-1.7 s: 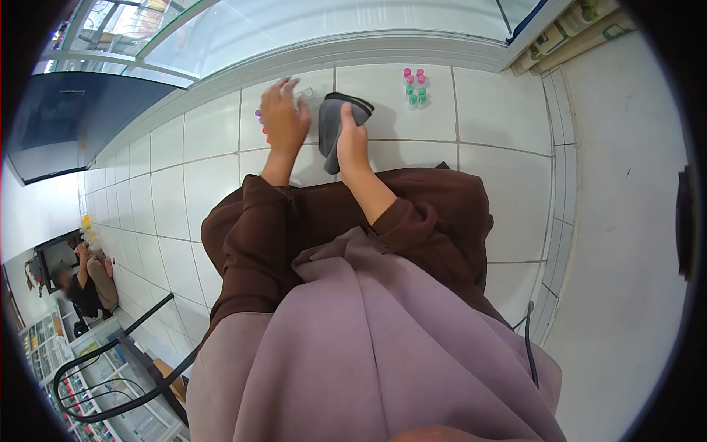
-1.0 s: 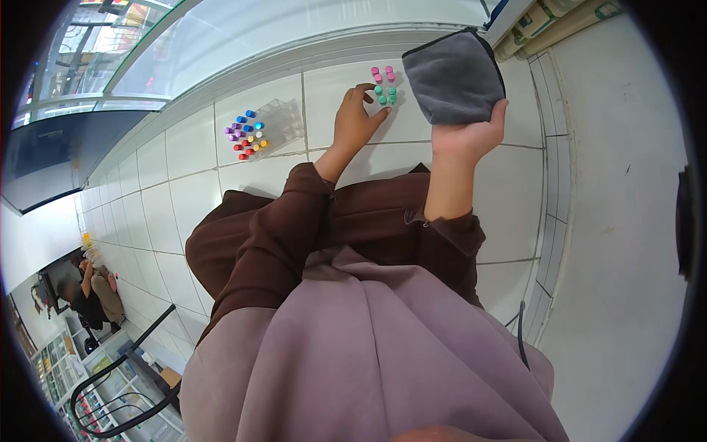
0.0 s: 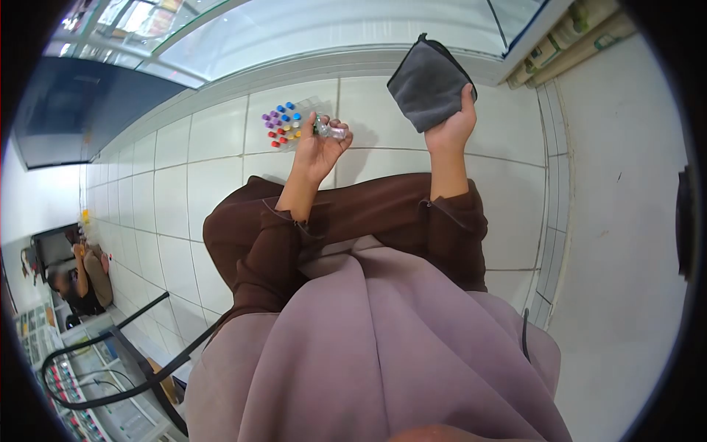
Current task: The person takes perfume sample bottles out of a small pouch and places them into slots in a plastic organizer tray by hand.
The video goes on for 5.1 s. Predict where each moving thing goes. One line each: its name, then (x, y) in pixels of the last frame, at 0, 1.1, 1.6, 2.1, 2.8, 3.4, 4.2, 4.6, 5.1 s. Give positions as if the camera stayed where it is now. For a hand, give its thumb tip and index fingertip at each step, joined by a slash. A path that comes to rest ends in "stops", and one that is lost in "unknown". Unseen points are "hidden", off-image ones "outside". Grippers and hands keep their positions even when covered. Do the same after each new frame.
folded gray cloth: (429, 84) (368, 187) (360, 154) (352, 149) (347, 161) (346, 156) (353, 152) (351, 153) (343, 158)
green-capped perfume bottle: (333, 125) (352, 174) (345, 154) (342, 164) (331, 153) (338, 158) (351, 172) (347, 166) (342, 159)
green-capped perfume bottle: (330, 133) (329, 182) (326, 164) (328, 166) (310, 165) (319, 169) (333, 178) (323, 176) (320, 169)
left hand: (312, 110)/(324, 121) (353, 193)/(354, 180) (346, 167)/(349, 162) (348, 172)/(350, 163) (332, 165)/(332, 156) (337, 171)/(339, 165) (349, 184)/(354, 176) (346, 179)/(347, 171) (341, 173)/(342, 164)
right hand: (471, 86)/(450, 69) (357, 197)/(351, 180) (350, 174)/(352, 160) (350, 165)/(347, 158) (339, 171)/(334, 165) (343, 170)/(338, 164) (353, 162)/(345, 164) (352, 162)/(342, 163) (343, 167)/(334, 170)

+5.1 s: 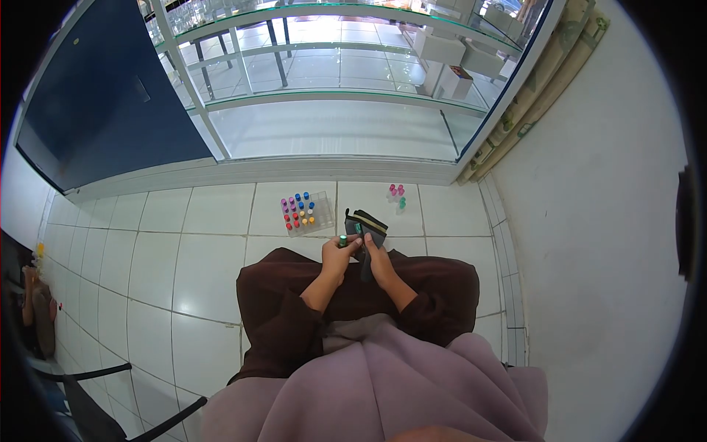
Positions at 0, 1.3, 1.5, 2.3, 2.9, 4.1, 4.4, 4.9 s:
green-capped perfume bottle: (360, 233) (372, 252) (379, 254) (376, 246) (324, 185) (310, 192) (307, 194) (312, 189)
green-capped perfume bottle: (342, 241) (364, 260) (366, 261) (368, 257) (308, 192) (303, 191) (302, 192) (299, 187)
left hand: (361, 243)/(358, 238) (362, 258)/(372, 249) (370, 260)/(375, 250) (378, 254)/(378, 244) (325, 188)/(317, 182) (310, 191)/(311, 186) (304, 194)/(306, 189) (308, 189)/(307, 184)
right hand: (370, 234)/(357, 239) (382, 225)/(374, 234) (396, 221)/(377, 225) (403, 226)/(379, 224) (407, 219)/(384, 213) (382, 220)/(364, 222) stops

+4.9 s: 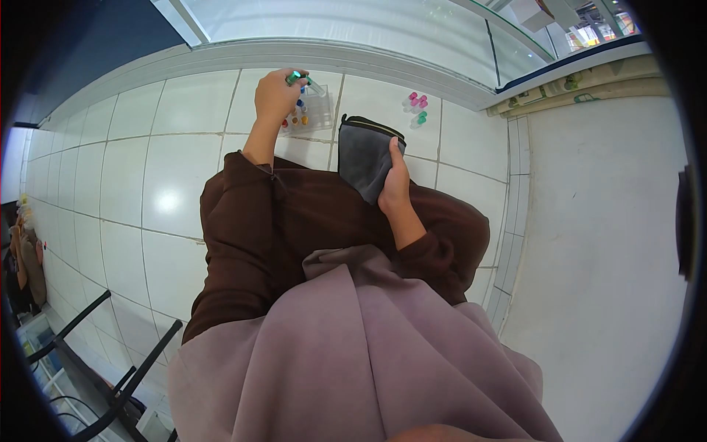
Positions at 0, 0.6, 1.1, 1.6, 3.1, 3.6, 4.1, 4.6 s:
folded gray cloth: (367, 157) (365, 159) (363, 161) (371, 166) (380, 143) (377, 145) stops
green-capped perfume bottle: (310, 83) hidden hidden (314, 112) stops
green-capped perfume bottle: (293, 78) (312, 99) (317, 104) (346, 142) (372, 162) (369, 161) stops
left hand: (304, 83)/(305, 76) (314, 105)/(313, 97) (318, 109)/(315, 98) (349, 153)/(341, 144) (372, 170)/(372, 164) (369, 171)/(369, 162) (367, 164)/(366, 158) (367, 165)/(366, 162)

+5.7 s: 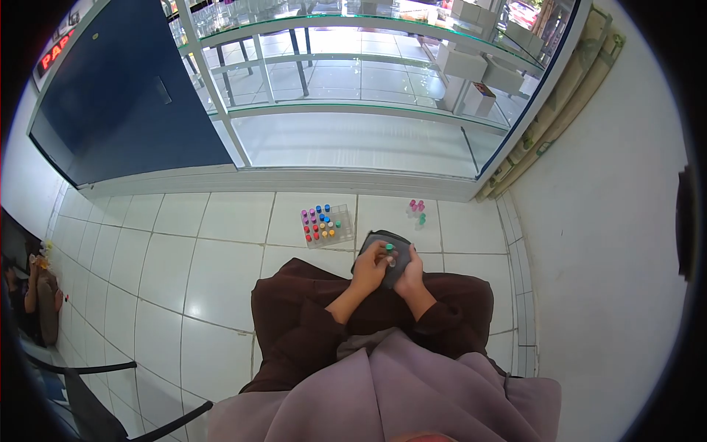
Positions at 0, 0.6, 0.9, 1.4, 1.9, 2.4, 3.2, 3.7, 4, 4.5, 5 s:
folded gray cloth: (389, 254) (391, 251) (389, 261) (382, 262) (379, 261) (378, 255) (411, 237) (483, 231) (475, 228) (461, 226) (395, 247)
green-capped perfume bottle: (390, 252) (392, 267) (367, 203) (334, 204) (336, 219) stops
pink-capped perfume bottle: (413, 202) (413, 202) (413, 202) (413, 202) (413, 202) (413, 202) (413, 202) (413, 202) (412, 203) (385, 213) (365, 244)
pink-capped perfume bottle: (413, 208) (413, 208) (413, 208) (413, 208) (413, 208) (413, 208) (413, 208) (413, 208) (413, 209) (380, 213) (346, 247)
left hand: (389, 258)/(391, 247) (386, 269)/(392, 261) (364, 211)/(356, 197) (335, 203)/(330, 196) (339, 226)/(338, 221) (341, 230)/(342, 223) (349, 230)/(350, 221) (411, 219)/(403, 203) (415, 215)/(410, 203) (389, 210)/(391, 212) (363, 248)/(366, 246)
right hand: (412, 243)/(389, 241) (407, 240)/(391, 250) (408, 241)/(390, 245) (396, 241)/(384, 253) (391, 240)/(381, 255) (387, 239)/(375, 250) (435, 222)/(411, 224) (514, 233)/(500, 224) (507, 229)/(491, 221) (492, 223)/(476, 214) (413, 239)/(395, 235)

